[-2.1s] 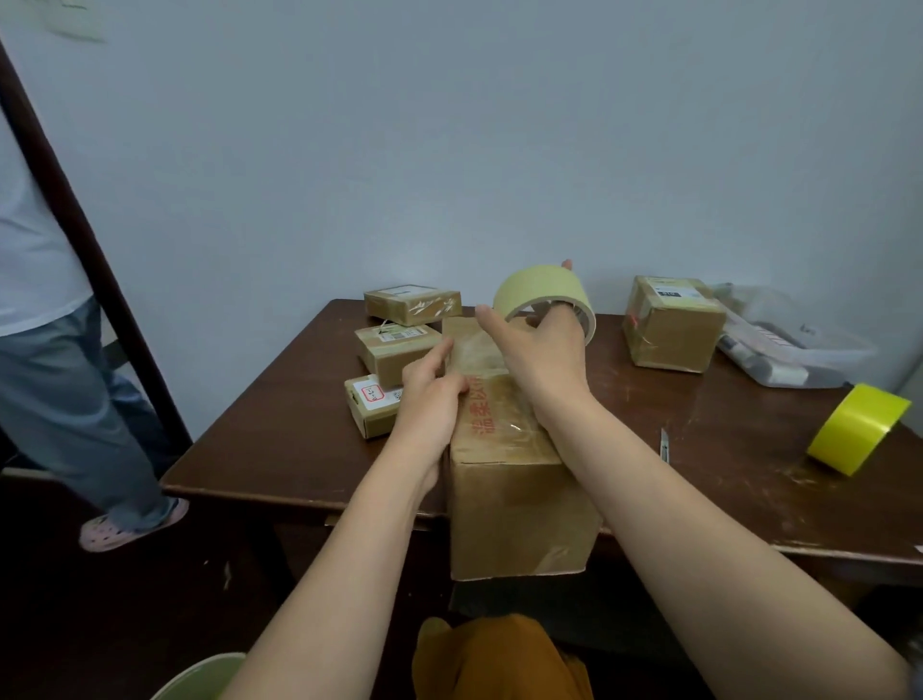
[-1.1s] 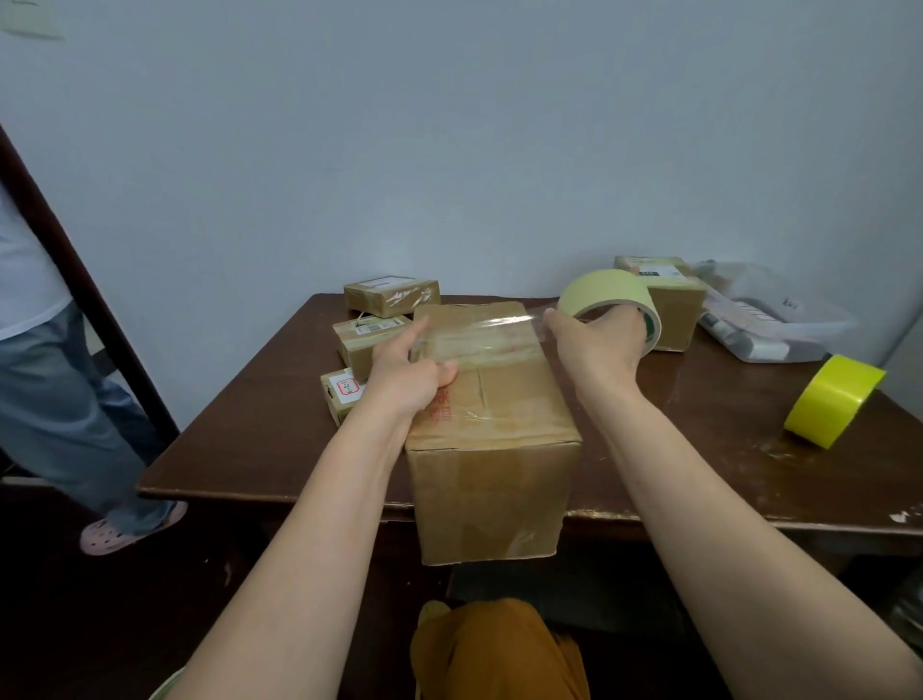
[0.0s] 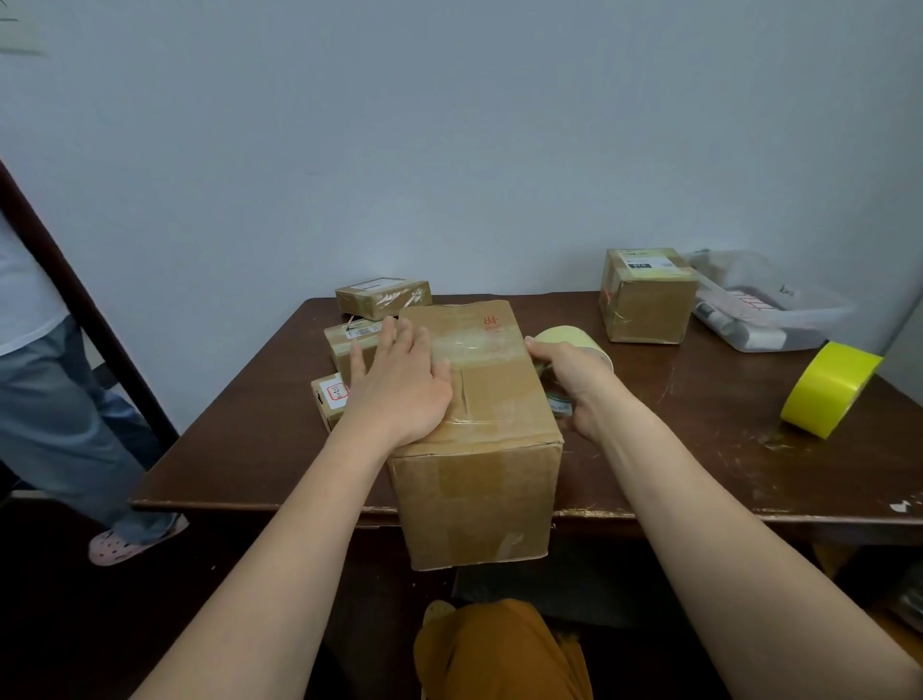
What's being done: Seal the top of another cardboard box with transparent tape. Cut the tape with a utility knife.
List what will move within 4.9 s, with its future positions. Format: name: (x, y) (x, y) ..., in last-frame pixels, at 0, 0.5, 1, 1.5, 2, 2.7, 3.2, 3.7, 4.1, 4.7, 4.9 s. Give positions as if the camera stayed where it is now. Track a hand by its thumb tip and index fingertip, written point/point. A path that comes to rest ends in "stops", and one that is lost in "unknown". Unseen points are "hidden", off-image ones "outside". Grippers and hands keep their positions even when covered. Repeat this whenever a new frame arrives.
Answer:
large printed cardboard box: (476, 433) (479, 438) (477, 437) (476, 433) (494, 386) (507, 435) (513, 436) (528, 416) stops
pale transparent tape roll: (571, 355) (572, 362) (574, 364) (570, 357) (552, 296) (503, 343) (502, 305) (503, 316) (493, 312) stops
slim metal utility knife: (641, 442) (641, 442) (641, 442) (641, 442) (641, 442) (641, 442) (641, 442) (641, 442) (637, 453) (690, 365) (695, 363)
left hand: (439, 352)/(423, 318) (538, 366)/(532, 328) (530, 352)/(530, 327) (459, 343)/(416, 315) (495, 410)/(376, 366) (510, 436)/(474, 405) (517, 396)/(481, 401) (525, 350)/(504, 340) (520, 351)/(512, 343) (509, 355)/(505, 343) (508, 356)/(505, 343)
right hand: (516, 342)/(524, 361) (522, 337)/(522, 367) (525, 341)/(523, 361) (542, 333)/(529, 360) (531, 295)/(498, 300) (511, 321)/(485, 330) (517, 324)/(490, 320) (585, 290)/(564, 298) (632, 426)/(651, 442) (695, 372)/(677, 345) (644, 364)/(648, 345)

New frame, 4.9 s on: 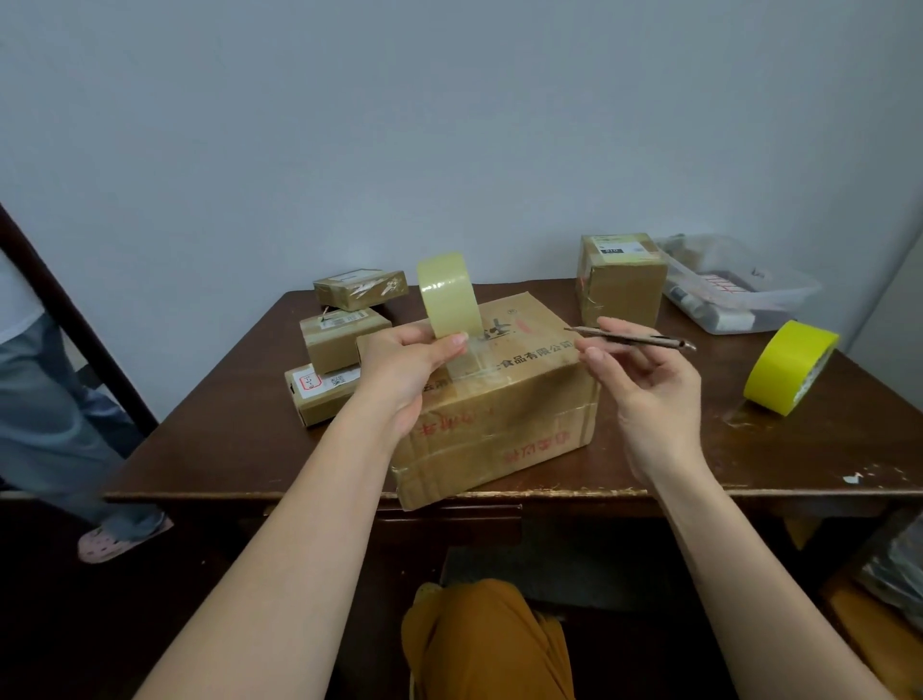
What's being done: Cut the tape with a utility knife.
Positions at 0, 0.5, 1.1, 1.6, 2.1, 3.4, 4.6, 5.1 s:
large printed cardboard box: (487, 401) (487, 401) (487, 401) (487, 401) (487, 401) (487, 401) (482, 383) (474, 379)
pale transparent tape roll: (448, 297) (444, 295) (405, 282) (550, 287) (730, 369) (712, 396) stops
slim metal utility knife: (629, 338) (571, 370) (641, 390) (616, 409) stops
left hand: (467, 340)/(464, 327) (464, 342)/(462, 329) (435, 321)/(432, 311) (560, 337)/(552, 324) (709, 421)/(695, 425) (688, 448)/(659, 452) (451, 377)/(444, 374) (427, 387)/(427, 376)
right hand: (592, 343)/(595, 324) (536, 362)/(522, 379) (634, 402)/(632, 371) (652, 313)/(633, 307) (725, 367)/(696, 371) (681, 434)/(687, 402) (546, 411)/(529, 387) (500, 413)/(489, 377)

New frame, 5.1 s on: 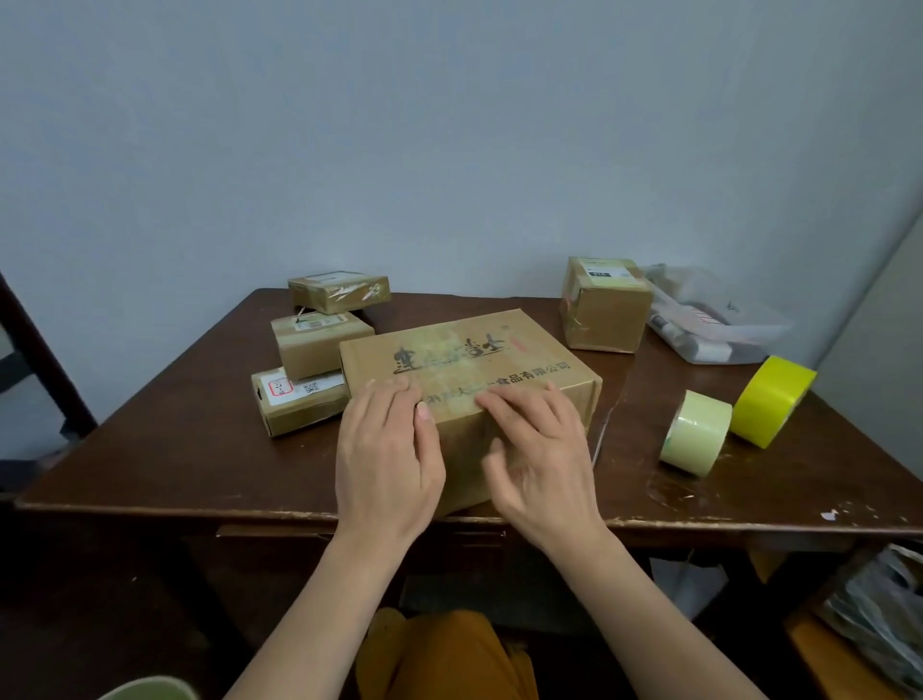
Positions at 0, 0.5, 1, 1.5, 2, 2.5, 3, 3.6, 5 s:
large printed cardboard box: (467, 397) (468, 394) (479, 402) (481, 415) (478, 414) (484, 409) (491, 361) (500, 286) (519, 294)
small cardboard box with red-marked 010 label: (298, 398) (298, 398) (298, 398) (298, 398) (298, 398) (298, 398) (298, 398) (298, 398) (323, 384)
left hand: (418, 403)/(416, 391) (462, 440)/(459, 395) (442, 429)/(423, 395) (468, 367)/(426, 354) (462, 370)/(418, 355) (475, 358)/(465, 331) (425, 294)/(379, 285) (498, 255)/(454, 260) (335, 430)/(286, 402)
right hand: (495, 435)/(483, 395) (513, 428)/(486, 389) (466, 428)/(464, 385) (501, 350)/(520, 332) (508, 362)/(522, 353) (521, 351)/(518, 329) (585, 316)/(602, 314) (549, 289)/(532, 304) (469, 421)/(447, 393)

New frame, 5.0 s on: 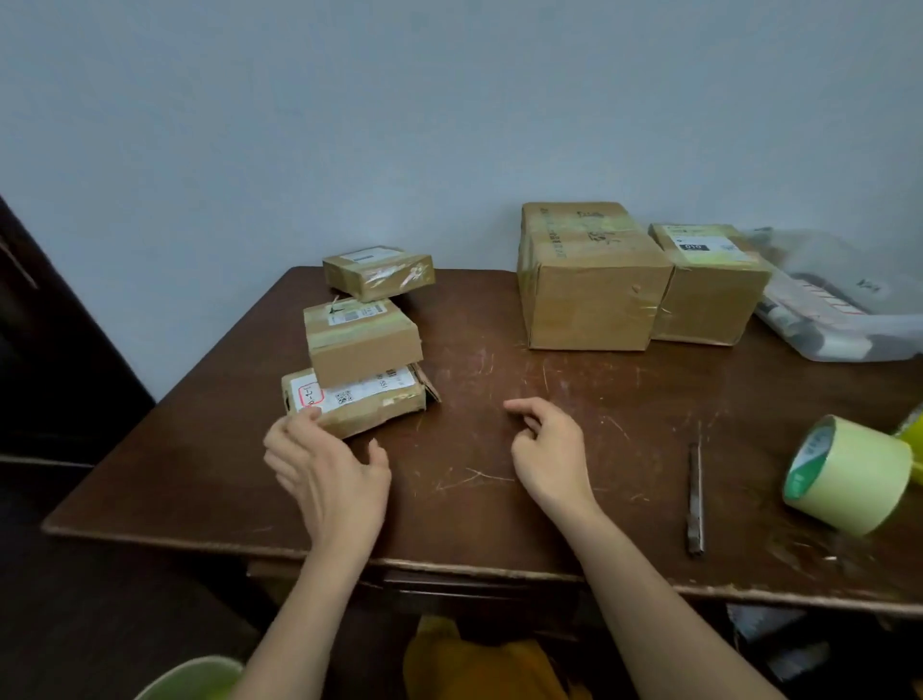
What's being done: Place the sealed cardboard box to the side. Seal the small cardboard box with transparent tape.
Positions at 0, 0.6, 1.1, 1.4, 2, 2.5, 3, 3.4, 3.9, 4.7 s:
pale transparent tape roll: (847, 473) (847, 473) (847, 473) (847, 473) (847, 473) (847, 473) (847, 473) (847, 473) (836, 468) outside
small cardboard box with red-marked 010 label: (358, 400) (417, 426) (539, 425) (590, 429) (616, 448) (624, 450) (616, 445) stops
left hand: (375, 448)/(317, 417) (414, 477)/(388, 453) (559, 512)/(551, 478) (585, 430)/(551, 349) (604, 418)/(588, 364) (637, 416)/(642, 369) (612, 402)/(615, 376) (616, 404)/(627, 358) (628, 411)/(618, 336) (605, 427)/(620, 357)
right hand: (531, 438)/(504, 401) (524, 436)/(503, 446) (566, 449)/(603, 405) (623, 462)/(648, 401) (688, 407)/(673, 357) (682, 393)/(660, 375) (667, 398)/(655, 379) (812, 416)/(818, 377) (787, 498)/(807, 484) (847, 397)/(836, 371)

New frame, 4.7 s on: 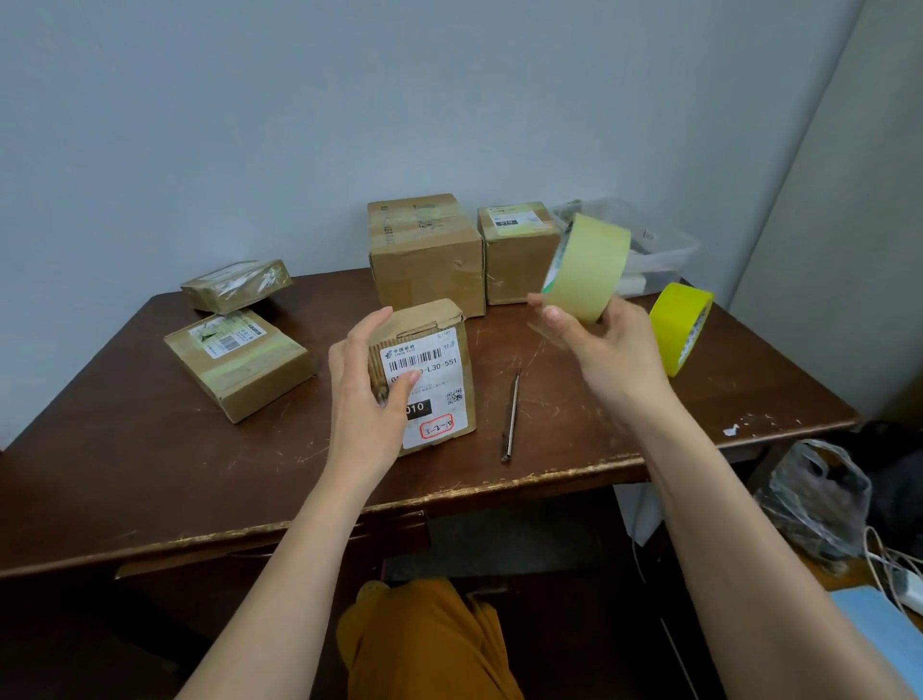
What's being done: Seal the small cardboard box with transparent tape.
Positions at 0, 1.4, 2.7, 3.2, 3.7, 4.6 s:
pale transparent tape roll: (586, 267) (484, 287) (497, 265) (497, 279) (496, 279) (513, 306)
left hand: (411, 369)/(394, 308) (393, 333)/(400, 348) (391, 319)/(393, 340) (387, 322)/(395, 337) (399, 351)/(394, 369) (392, 351)/(385, 368)
right hand: (549, 307)/(539, 290) (439, 290)/(431, 273) (437, 309)/(464, 215) (431, 315)/(480, 225) (427, 319)/(454, 258) (448, 337)/(494, 272)

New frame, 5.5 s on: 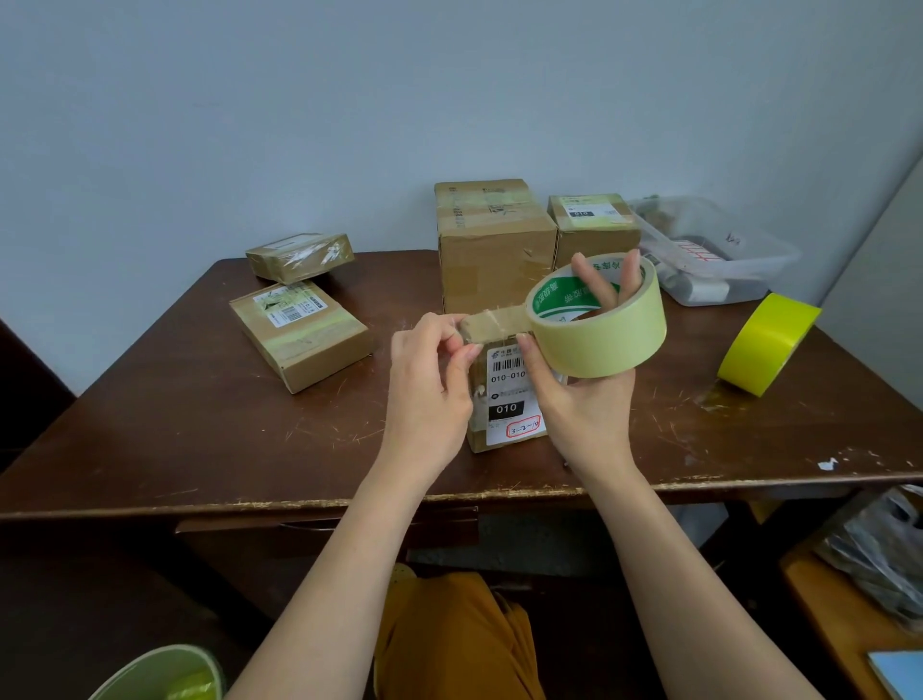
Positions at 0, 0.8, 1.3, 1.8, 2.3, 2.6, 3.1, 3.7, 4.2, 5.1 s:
pale transparent tape roll: (596, 313) (596, 310) (581, 307) (588, 307) (633, 305) (631, 297) (638, 304) (633, 309) (625, 298) (630, 300)
left hand: (462, 343)/(459, 353) (480, 345)/(468, 279) (499, 346)/(494, 326) (498, 344)/(496, 329) (494, 344)/(489, 330) (496, 349)/(489, 333) (513, 346)/(499, 327) (533, 349)/(529, 310) (536, 357)/(533, 312) (526, 354)/(528, 315)
right hand: (521, 342)/(549, 305) (521, 332)/(594, 258) (515, 335)/(573, 250) (532, 324)/(616, 233) (558, 319)/(647, 231) (564, 317)/(669, 212) (576, 312)/(705, 223) (581, 306)/(690, 235) (560, 325)/(662, 211) (567, 309)/(672, 220)

